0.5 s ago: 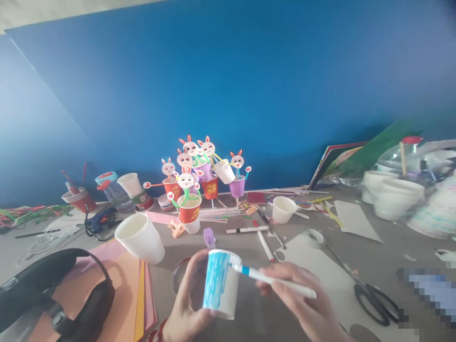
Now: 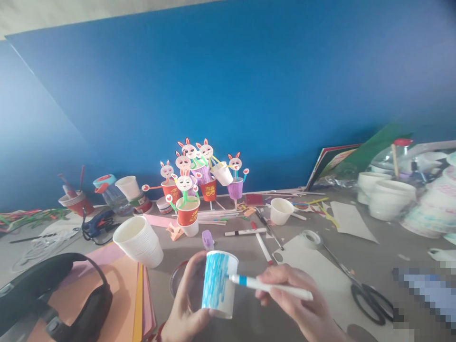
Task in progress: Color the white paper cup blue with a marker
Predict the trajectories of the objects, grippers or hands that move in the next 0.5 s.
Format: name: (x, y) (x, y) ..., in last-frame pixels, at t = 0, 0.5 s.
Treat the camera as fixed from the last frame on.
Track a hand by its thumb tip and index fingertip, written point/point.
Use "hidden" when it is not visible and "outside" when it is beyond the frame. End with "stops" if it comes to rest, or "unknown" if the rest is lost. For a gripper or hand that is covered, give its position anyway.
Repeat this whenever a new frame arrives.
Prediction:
white marker with blue band: (271, 288) (271, 311)
right hand: (269, 288)/(261, 292) (268, 304)/(262, 312)

